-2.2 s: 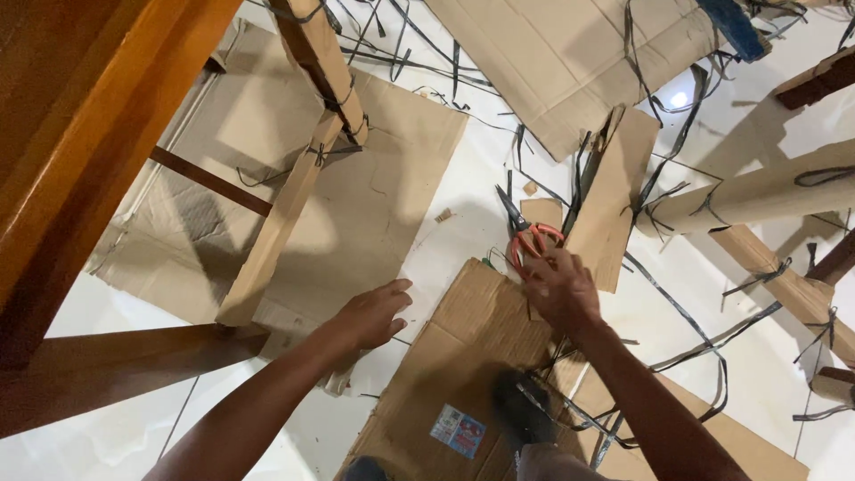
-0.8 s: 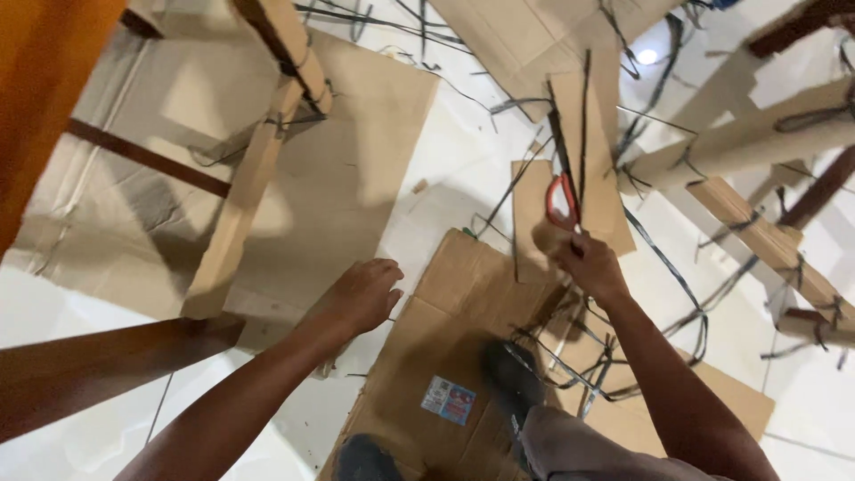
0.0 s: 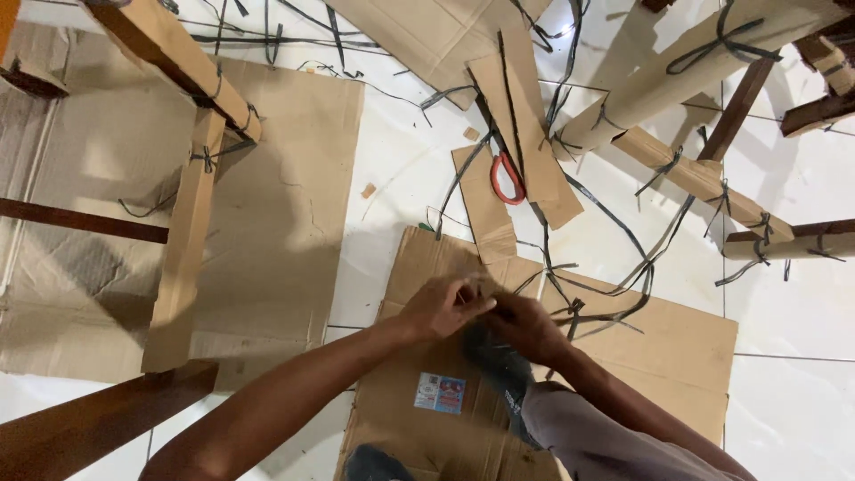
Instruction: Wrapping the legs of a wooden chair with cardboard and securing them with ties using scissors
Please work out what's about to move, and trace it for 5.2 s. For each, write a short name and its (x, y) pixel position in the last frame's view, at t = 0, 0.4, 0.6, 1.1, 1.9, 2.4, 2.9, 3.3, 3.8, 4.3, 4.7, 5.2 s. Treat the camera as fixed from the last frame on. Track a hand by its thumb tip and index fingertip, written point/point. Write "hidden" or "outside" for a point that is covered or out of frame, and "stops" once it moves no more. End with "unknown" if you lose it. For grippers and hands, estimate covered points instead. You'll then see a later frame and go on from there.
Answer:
long black plastic tie: (501, 301) (457, 266) (462, 255) (454, 238) (384, 250) (390, 258) hidden hidden hidden hidden hidden hidden
short black plastic tie: (532, 24) (532, 24) (532, 24) (532, 24) (532, 24) (532, 24) (532, 24) (532, 24) outside (309, 190) (237, 240) (184, 292)
left hand: (483, 290)/(479, 292) (417, 236)/(426, 237) (396, 229)/(405, 231) (349, 216)/(361, 230) (369, 243)/(381, 249) (397, 258)/(407, 259) (468, 311)/(477, 300) (421, 303)/(415, 263) (402, 298)/(415, 261) (375, 225)/(375, 223) (318, 266)/(327, 276) (234, 282)/(183, 249)
right hand: (484, 320)/(483, 313) (509, 296)/(503, 296) (526, 274)/(524, 273) (574, 259)/(573, 262) (583, 273)/(584, 266) (612, 255)/(613, 252) (507, 213)/(512, 196) (525, 103)/(531, 101) (541, 75)/(544, 70) (390, 229)/(384, 224) (337, 248)/(335, 237) (272, 250)/(292, 253)

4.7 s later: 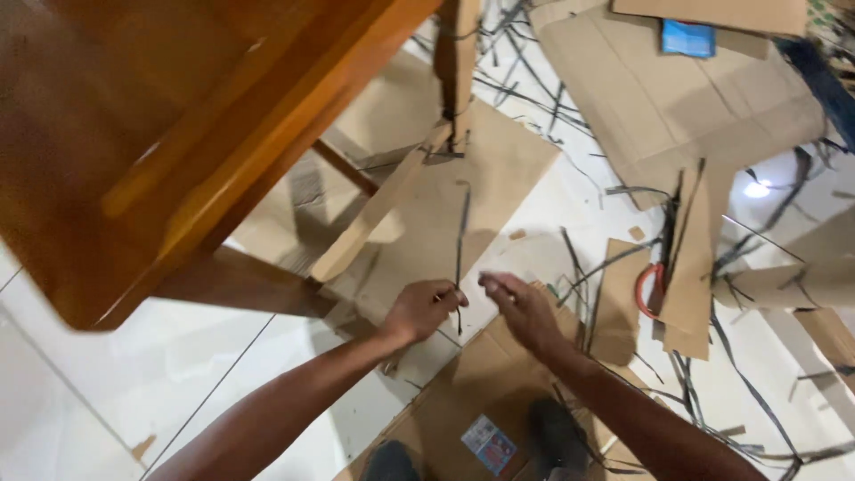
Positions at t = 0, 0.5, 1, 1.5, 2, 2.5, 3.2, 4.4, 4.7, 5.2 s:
short black plastic tie: (461, 254) (327, 297) (310, 276) (277, 294) (293, 285) (269, 256) (273, 229) (241, 263) (231, 257) (246, 265)
left hand: (459, 294)/(458, 306) (382, 270)/(364, 225) (365, 232)/(361, 244) (360, 242)/(350, 242) (346, 230)/(352, 250) (344, 222)/(348, 239) (346, 232)/(351, 236) (334, 216)/(342, 229) (343, 220)/(344, 226) (358, 240)/(362, 228)
right hand: (484, 288)/(481, 277) (429, 262)/(438, 270) (414, 251)/(415, 254) (370, 237)/(371, 247) (353, 232)/(364, 250) (372, 243)/(375, 259) (349, 214)/(354, 209) (368, 261)/(371, 259) (361, 251)/(357, 251) (363, 251)/(357, 249)

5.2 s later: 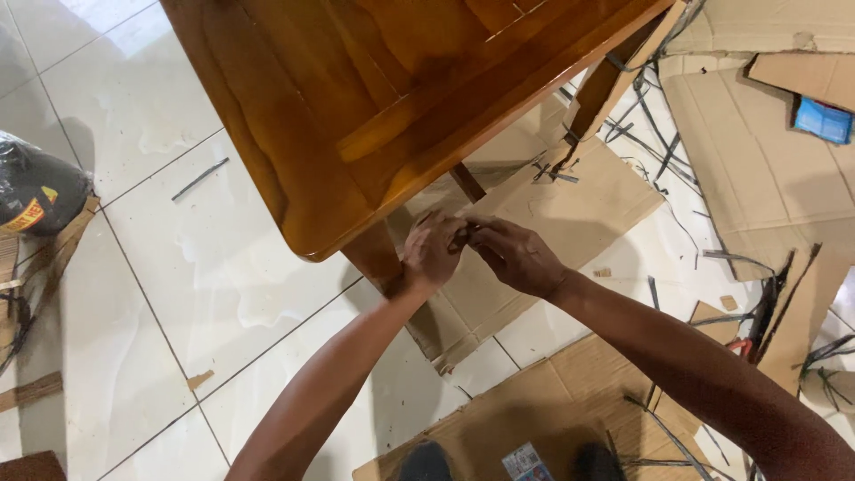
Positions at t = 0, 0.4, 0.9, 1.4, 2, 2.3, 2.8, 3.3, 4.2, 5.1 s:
left hand: (463, 233)/(468, 222) (461, 225)/(465, 221) (465, 220)/(464, 216) (452, 215)/(446, 220) (437, 185)/(451, 194) (446, 179)/(448, 176) (465, 172)/(459, 178) (446, 167)/(452, 181) (451, 218)/(445, 221) (456, 227)/(460, 214)
right hand: (476, 244)/(472, 241) (472, 219)/(479, 220) (472, 228)/(472, 230) (474, 219)/(474, 230) (471, 257)/(469, 257) (466, 242)/(469, 249) (475, 211)/(483, 227) (476, 218)/(478, 230) (468, 237)/(478, 231) (463, 230)/(455, 227)

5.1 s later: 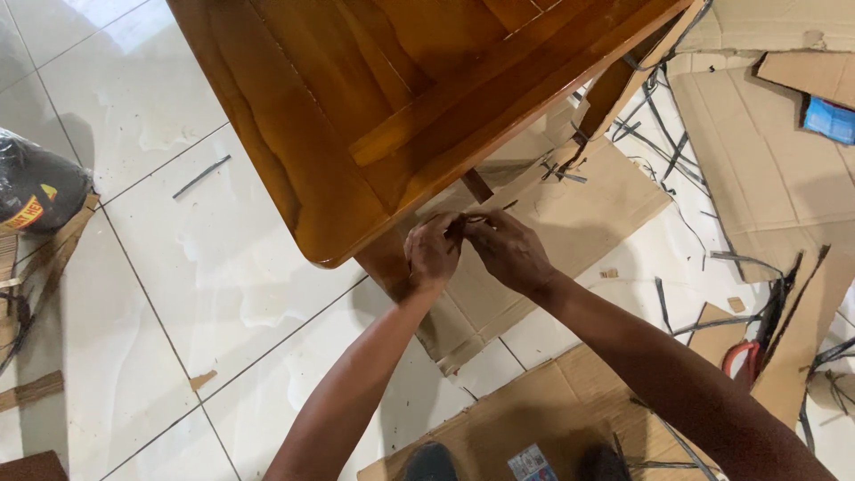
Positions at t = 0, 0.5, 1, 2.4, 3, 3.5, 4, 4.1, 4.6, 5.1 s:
wooden chair: (394, 73) (394, 73) (394, 73) (394, 73) (394, 73) (394, 73) (417, 75) (416, 80) (428, 29) (399, 7)
short black plastic tie: (464, 220) (464, 223) (463, 226) (469, 230) (476, 232) (465, 234) stops
left hand: (461, 228)/(464, 215) (456, 227)/(453, 225) (456, 228)/(454, 226) (454, 226)/(451, 228) (458, 220)/(455, 220) (457, 271)/(456, 274) (402, 324)/(407, 322) (395, 327)/(402, 325) (414, 258)/(416, 245) (421, 249)/(410, 228)
right hand: (469, 231)/(461, 229) (467, 221)/(472, 224) (469, 229)/(471, 233) (477, 237)/(481, 242) (482, 253)/(481, 255) (487, 226)/(505, 213) (440, 238)/(495, 223) (444, 241)/(500, 222) (465, 178)/(513, 156) (411, 224)/(437, 179)

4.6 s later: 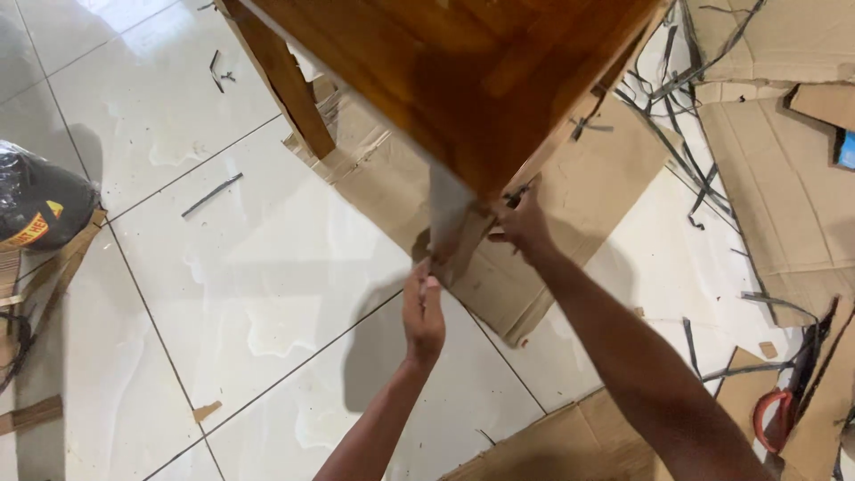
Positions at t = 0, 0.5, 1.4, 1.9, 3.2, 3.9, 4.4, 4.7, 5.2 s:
wooden chair: (461, 60) (431, 39) (518, 96) (459, 77) (430, 105) stops
cardboard strip with yellow print: (826, 401) (826, 401) (826, 401) (826, 401) (836, 405) outside (722, 351) (704, 377) outside
left hand: (433, 283)/(435, 270) (440, 273)/(430, 251) (371, 245)/(324, 237) (417, 267)/(387, 260) (587, 397)/(584, 379) (597, 394)/(598, 384) (655, 384)/(641, 377) (650, 417)/(631, 374) (594, 443)/(606, 407)
right hand: (487, 202)/(536, 180) (432, 249)/(460, 204) (629, 314)/(622, 299) (595, 316)/(607, 305) (746, 437)/(815, 450) (794, 415)/(795, 401) (667, 417)/(682, 398) (659, 421)/(663, 409) outside

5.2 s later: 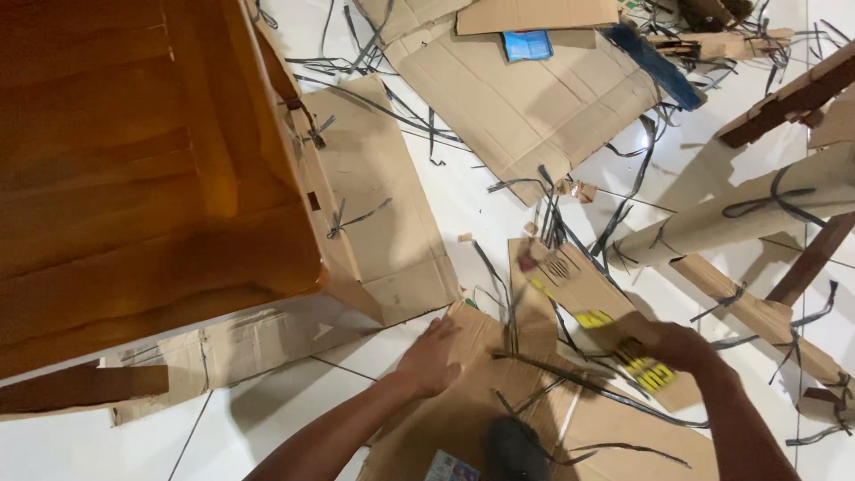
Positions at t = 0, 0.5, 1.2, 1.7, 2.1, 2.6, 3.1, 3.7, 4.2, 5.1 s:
cardboard strip with yellow print: (608, 321) (646, 343) stops
large cardboard sheet: (524, 102) (524, 102) (523, 83) (484, 133) (474, 156) (466, 126) stops
plain cardboard strip: hidden hidden hidden (587, 90) (587, 90) (587, 90) (587, 79) (563, 159) (555, 214) (434, 321)
left hand: (457, 366)/(456, 329) (453, 330)/(453, 311) (476, 314)/(452, 263) (469, 288)/(451, 266) (403, 274)/(420, 279) (527, 267)/(489, 241) (546, 262)/(525, 225) (505, 219)/(509, 209) (498, 247)/(507, 254) (391, 392)/(390, 347)
right hand: (617, 341)/(630, 342) (565, 259)/(571, 257) (519, 158)/(524, 164) (464, 242)/(465, 253) (457, 271)/(456, 284) (609, 158)/(609, 158) (618, 126)/(610, 119) (535, 290)/(516, 282) (598, 240)/(567, 250) (436, 398)/(426, 376)

